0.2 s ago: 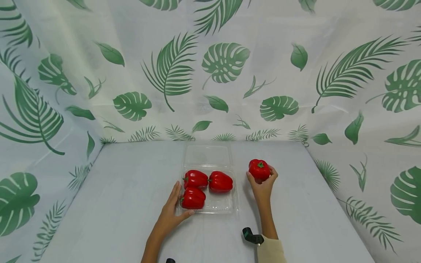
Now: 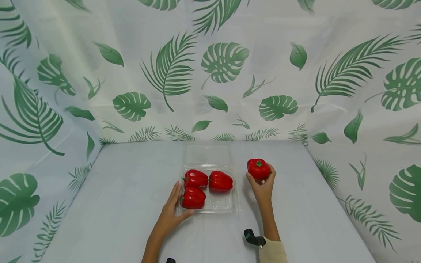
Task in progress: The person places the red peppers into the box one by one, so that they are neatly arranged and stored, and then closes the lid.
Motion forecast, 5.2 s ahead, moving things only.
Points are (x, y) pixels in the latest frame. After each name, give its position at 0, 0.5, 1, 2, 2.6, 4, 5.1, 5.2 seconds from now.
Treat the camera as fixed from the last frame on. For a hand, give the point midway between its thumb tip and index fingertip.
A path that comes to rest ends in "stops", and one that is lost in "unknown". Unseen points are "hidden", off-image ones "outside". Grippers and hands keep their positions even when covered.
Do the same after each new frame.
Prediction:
red bell pepper: (259, 169) (254, 173) (248, 176) (235, 184) (226, 194) (223, 198) stops
right hand: (263, 168) (260, 172) (257, 175) (244, 184) (233, 193) (228, 196) stops

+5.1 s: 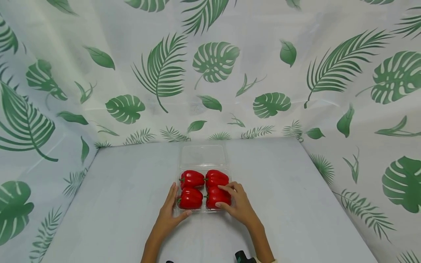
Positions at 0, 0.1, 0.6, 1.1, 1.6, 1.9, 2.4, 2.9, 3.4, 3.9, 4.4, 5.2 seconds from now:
right hand: (224, 195) (224, 195) (224, 195) (224, 195) (222, 196) (224, 196) (229, 191) (232, 184) (238, 166) (235, 155) (235, 153) (240, 163)

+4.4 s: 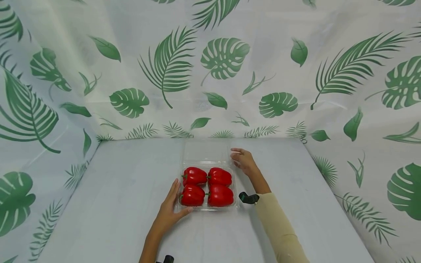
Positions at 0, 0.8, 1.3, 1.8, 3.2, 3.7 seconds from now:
clear plastic hinged box lid: (207, 148) (209, 153) (208, 178) (208, 183) stops
right hand: (239, 152) (244, 163) (244, 173) (245, 177) (245, 208) (244, 209)

